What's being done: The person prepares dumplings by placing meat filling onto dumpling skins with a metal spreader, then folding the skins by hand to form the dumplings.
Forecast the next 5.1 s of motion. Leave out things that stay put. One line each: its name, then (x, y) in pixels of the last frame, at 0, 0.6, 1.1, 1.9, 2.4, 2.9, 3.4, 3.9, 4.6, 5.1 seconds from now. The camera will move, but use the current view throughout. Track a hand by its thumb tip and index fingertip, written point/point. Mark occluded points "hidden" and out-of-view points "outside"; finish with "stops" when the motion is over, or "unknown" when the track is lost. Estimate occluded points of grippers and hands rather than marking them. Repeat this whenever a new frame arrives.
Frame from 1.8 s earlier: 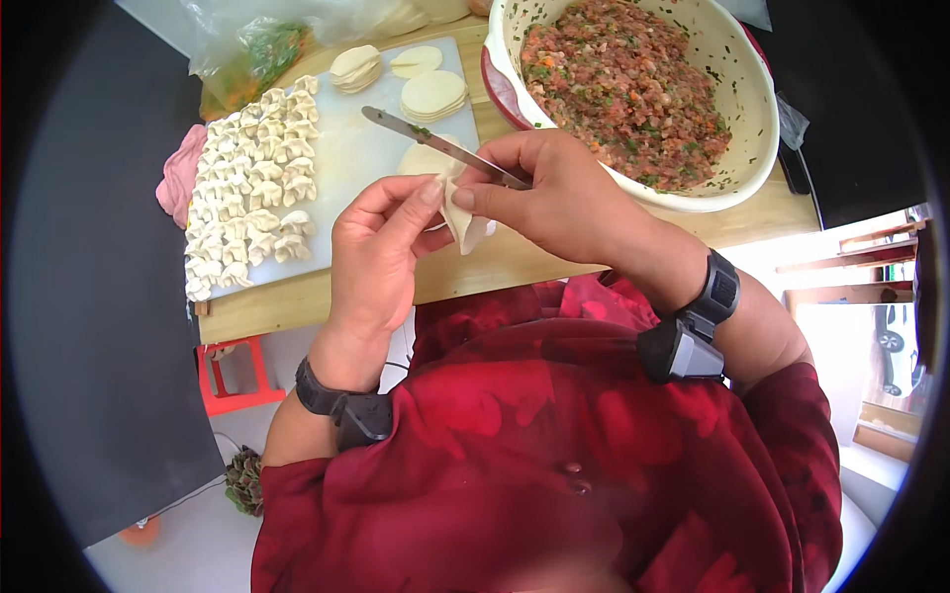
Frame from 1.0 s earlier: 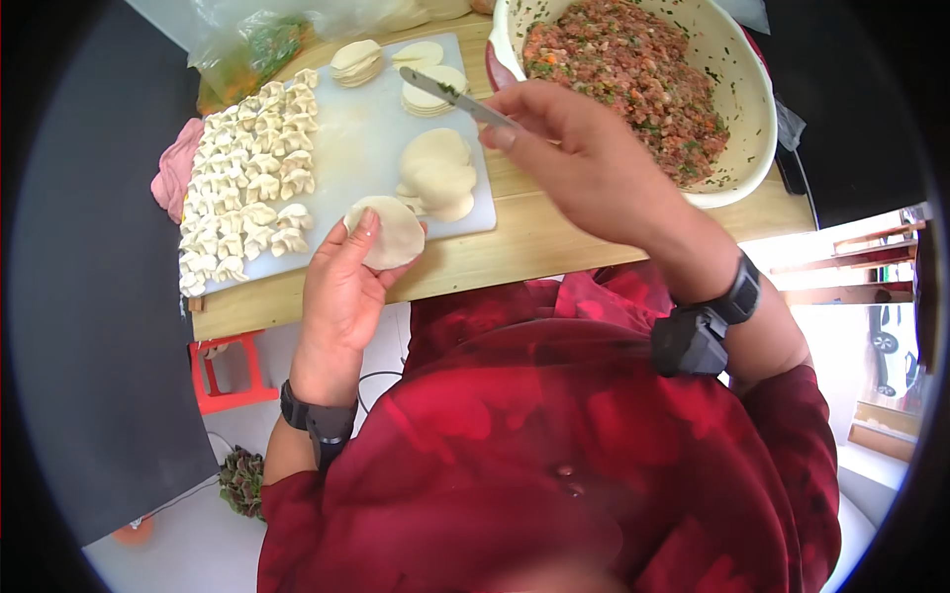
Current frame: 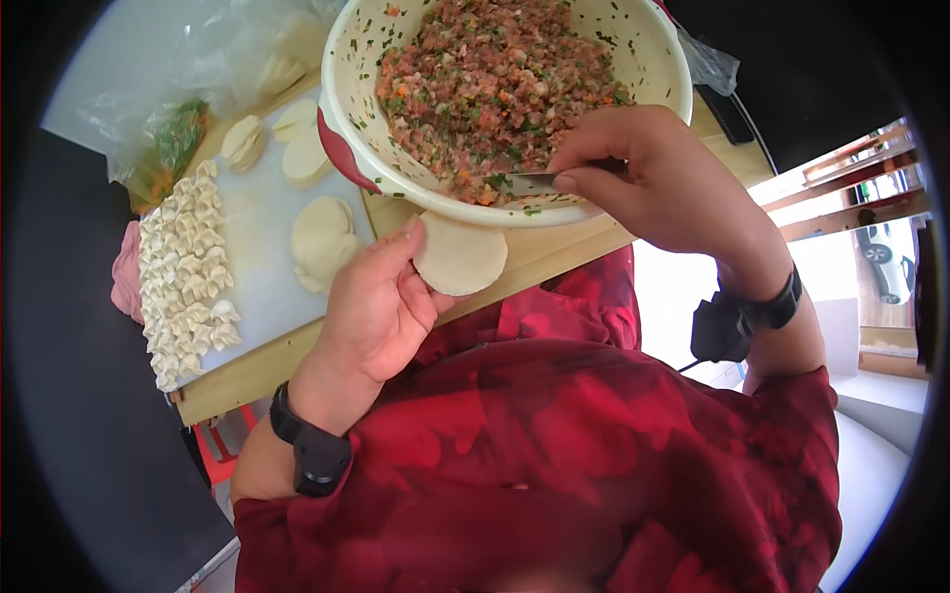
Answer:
metal spreader: (537, 181) (519, 205) (506, 236) (499, 86) (445, 157) (411, 181) (430, 117) (505, 104) (518, 99) (515, 89)
dumpling skin / dumpling: (460, 252) (442, 275) (447, 188) (470, 193) (449, 191) (440, 196) (257, 304) (208, 358) stops
left hand: (409, 223)/(448, 211) (384, 247)/(429, 229) (359, 178)/(428, 147) (470, 185)/(480, 145) (420, 202)/(425, 174) (411, 219)/(391, 212) (241, 319)/(233, 309) (204, 364)/(201, 357) (193, 343)/(190, 328) (238, 329)/(234, 316)
right hand: (575, 180)/(569, 173) (596, 218)/(574, 205) (529, 239)/(519, 211) (487, 171)/(505, 162) (478, 198)/(496, 177) (462, 199)/(445, 203) (446, 188)/(422, 169) (509, 156)/(491, 162) (521, 154)/(510, 158) (531, 140)/(517, 141)

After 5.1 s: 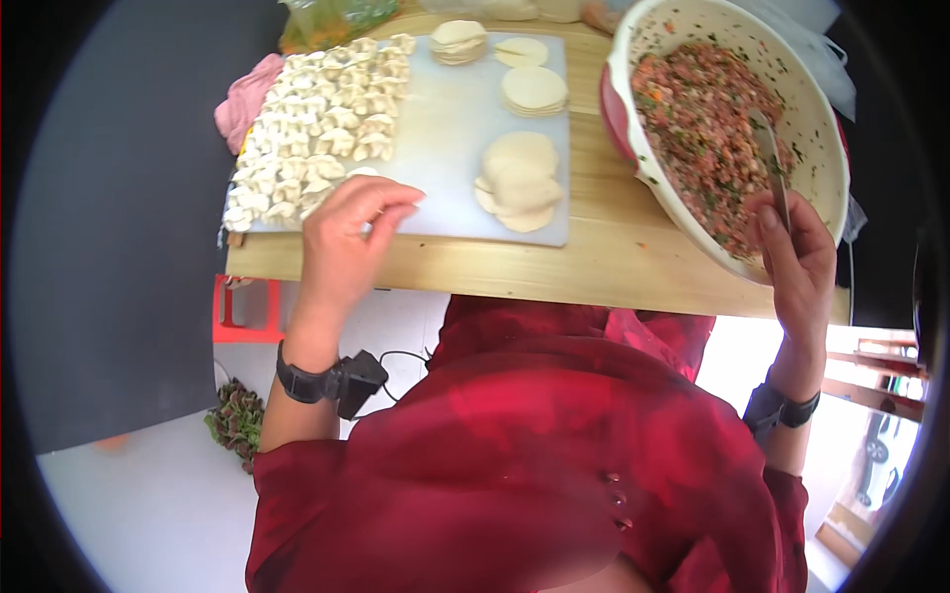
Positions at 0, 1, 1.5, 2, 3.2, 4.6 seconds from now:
metal spreader: (773, 170) (724, 208) (719, 212) (739, 237) (729, 261) (766, 178)
dumpling skin / dumpling: hidden (590, 217) (631, 238) (652, 249) (678, 221) (716, 238)
left hand: (400, 203)/(407, 187) (590, 183)/(597, 183) (623, 204)/(639, 210) (636, 205)/(660, 215) (657, 179)/(689, 189) (721, 216)/(725, 216)
right hand: (766, 211)/(753, 204) (760, 227)/(752, 220) (753, 222)/(747, 225) (763, 265)/(755, 259) (760, 292)/(758, 296) (753, 222)/(755, 205)

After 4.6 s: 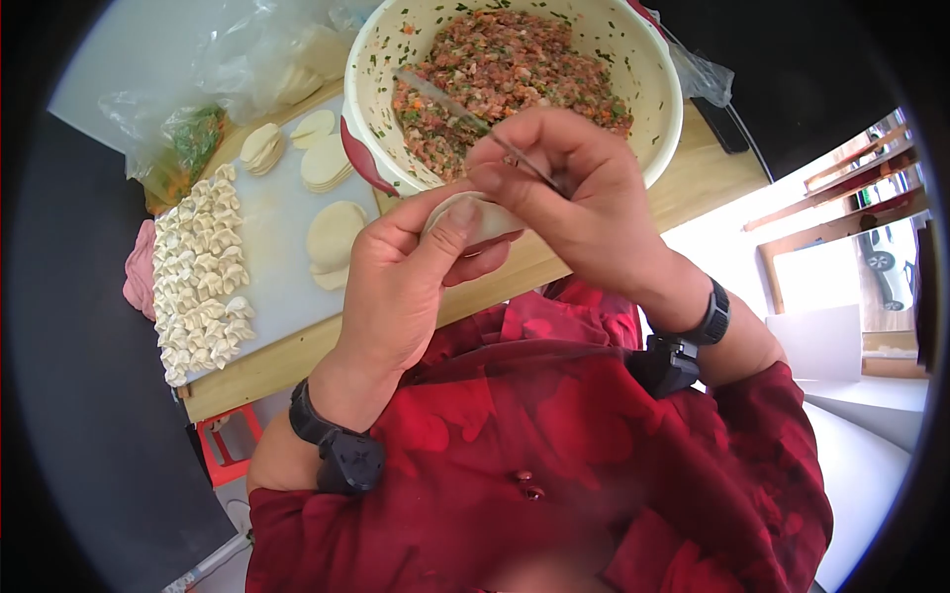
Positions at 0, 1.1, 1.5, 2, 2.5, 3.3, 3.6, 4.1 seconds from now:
metal spreader: (478, 129) (420, 191) (388, 158) (519, 101) (515, 111) (526, 105) (547, 130) (588, 163)
dumpling skin / dumpling: (475, 218) (477, 206) (429, 194) (260, 178) (260, 188) (255, 203) stops
left hand: (452, 200)/(484, 187) (413, 218)/(409, 197) (348, 213)/(342, 199) (234, 182)/(234, 179) (238, 192)/(238, 190) (331, 259)/(328, 241) (333, 265)/(330, 249) (342, 265)/(338, 240)
right hand: (481, 185)/(491, 161) (463, 203)/(452, 196) (422, 196)/(411, 186) (526, 151)/(515, 152) (526, 159)/(516, 155) (547, 146)/(535, 144) (587, 140)/(589, 138) (635, 155)/(626, 156)

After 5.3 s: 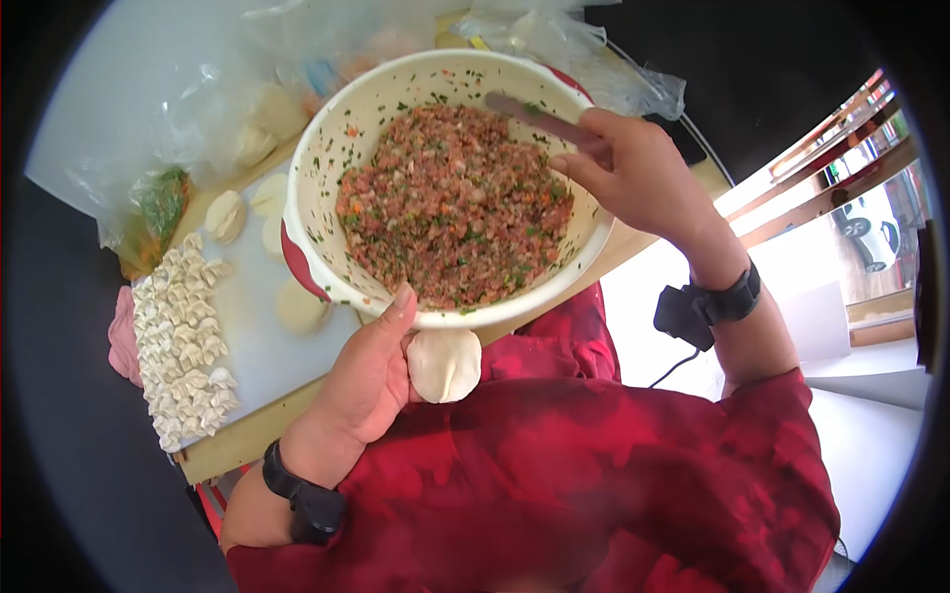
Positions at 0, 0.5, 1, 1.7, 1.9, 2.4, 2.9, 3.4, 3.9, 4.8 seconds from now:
metal spreader: (546, 123) (592, 90) (626, 26) hidden hidden hidden hidden (634, 61) (588, 154) (552, 168)
large white bowl of meat filling: (450, 188) (455, 183) (490, 95) (486, 94) (483, 98) (491, 87) (497, 89) (519, 87) (510, 96) (518, 86)
dumpling skin / dumpling: (444, 365) (433, 358) (473, 246) (495, 282) (498, 297) (500, 273) (509, 248) (527, 250) (496, 258) (493, 296)
left hand: (398, 283)/(439, 287) (409, 308)/(428, 288) (448, 198)/(473, 196) (473, 222)/(481, 217) (480, 226)/(469, 215) (487, 209)/(500, 204) (498, 196)/(509, 196) (539, 202)/(527, 199) (493, 205)/(508, 219) (508, 270)/(506, 253)
right hand: (568, 166)/(584, 161) (594, 134)/(595, 113) (620, 53)/(617, 48) unknown

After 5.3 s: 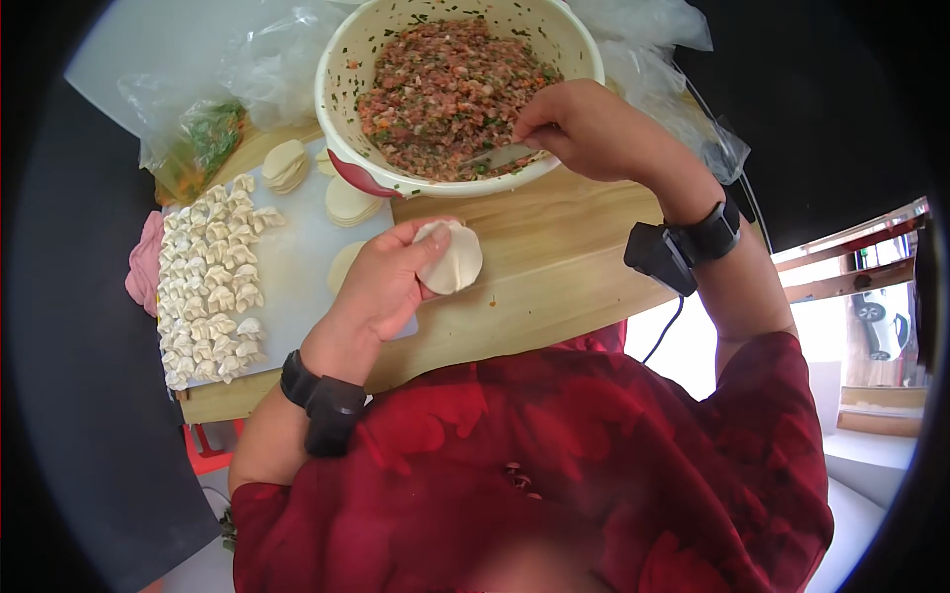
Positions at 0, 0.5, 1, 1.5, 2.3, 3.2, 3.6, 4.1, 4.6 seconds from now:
metal spreader: (502, 154) (533, 149) (510, 186) (508, 175) (497, 168) (487, 110) (459, 152) (431, 132) (472, 109)
dumpling skin / dumpling: (448, 256) (469, 217) (468, 227) (466, 192) (466, 178) (462, 171) (462, 178) (449, 164) (285, 225)
left hand: (442, 230)/(455, 224) (427, 176)/(471, 180) (432, 195)/(467, 189) (424, 164)/(465, 155) (419, 140)/(468, 138) (436, 168)/(458, 148) (438, 188)/(441, 162) (402, 172)/(394, 171) (260, 224)/(258, 219)
right hand: (539, 138)/(525, 134) (562, 142)/(550, 135) (570, 189)/(547, 173) (573, 192)/(550, 173) (501, 200)/(505, 180) (476, 172)/(489, 163) (475, 184)/(480, 166) (437, 166)/(426, 159) (473, 152)/(454, 160)

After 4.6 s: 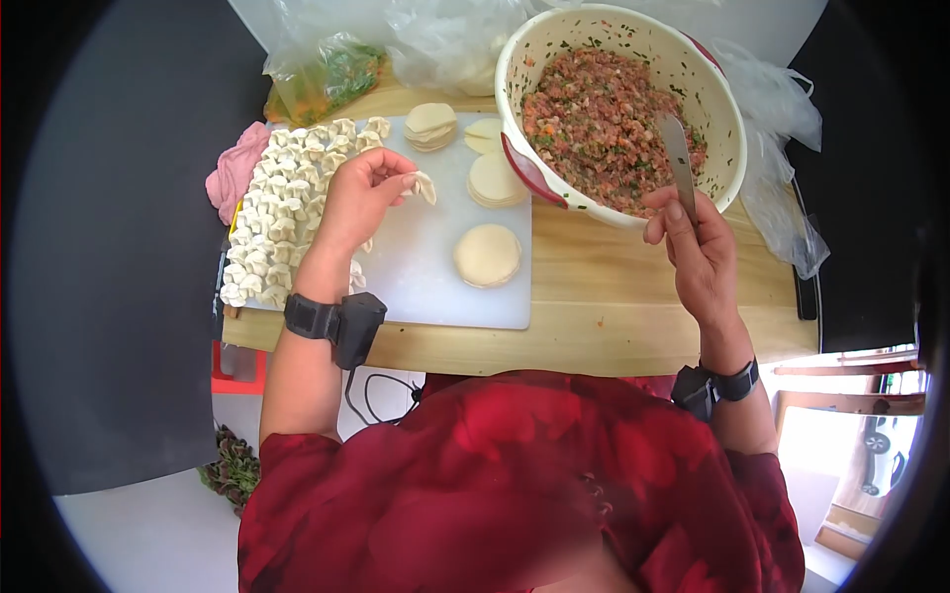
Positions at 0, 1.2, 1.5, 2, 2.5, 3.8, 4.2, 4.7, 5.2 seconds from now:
metal spreader: (681, 170) (686, 177) (685, 178) (689, 172) (688, 179) (689, 186) (697, 188) (707, 184) (625, 247)
dumpling skin / dumpling: (399, 170) (399, 170) (399, 170) (399, 170) (399, 170) (405, 131) (397, 131) stops
dumpling skin / dumpling: (423, 187) (430, 202) (428, 200) (424, 197) (414, 109) hidden (409, 119) stops
stack of round dumpling skins: (430, 126) (443, 139) (479, 132) stops
left hand: (411, 177)/(412, 171) (459, 111)/(438, 119) (480, 98)/(473, 106) (414, 214)/(434, 175) (411, 121)/(420, 103) (401, 137)/(412, 121) (352, 145)/(354, 135) (409, 245)/(413, 233) (484, 281)/(492, 249)
right hand: (671, 205)/(650, 204) (671, 206)/(653, 204) (669, 206)/(651, 205) (672, 203)/(655, 199) (671, 208)/(654, 205) (674, 212)/(655, 211) (679, 217)/(660, 212) (689, 220)/(670, 214) (643, 277)/(623, 283)

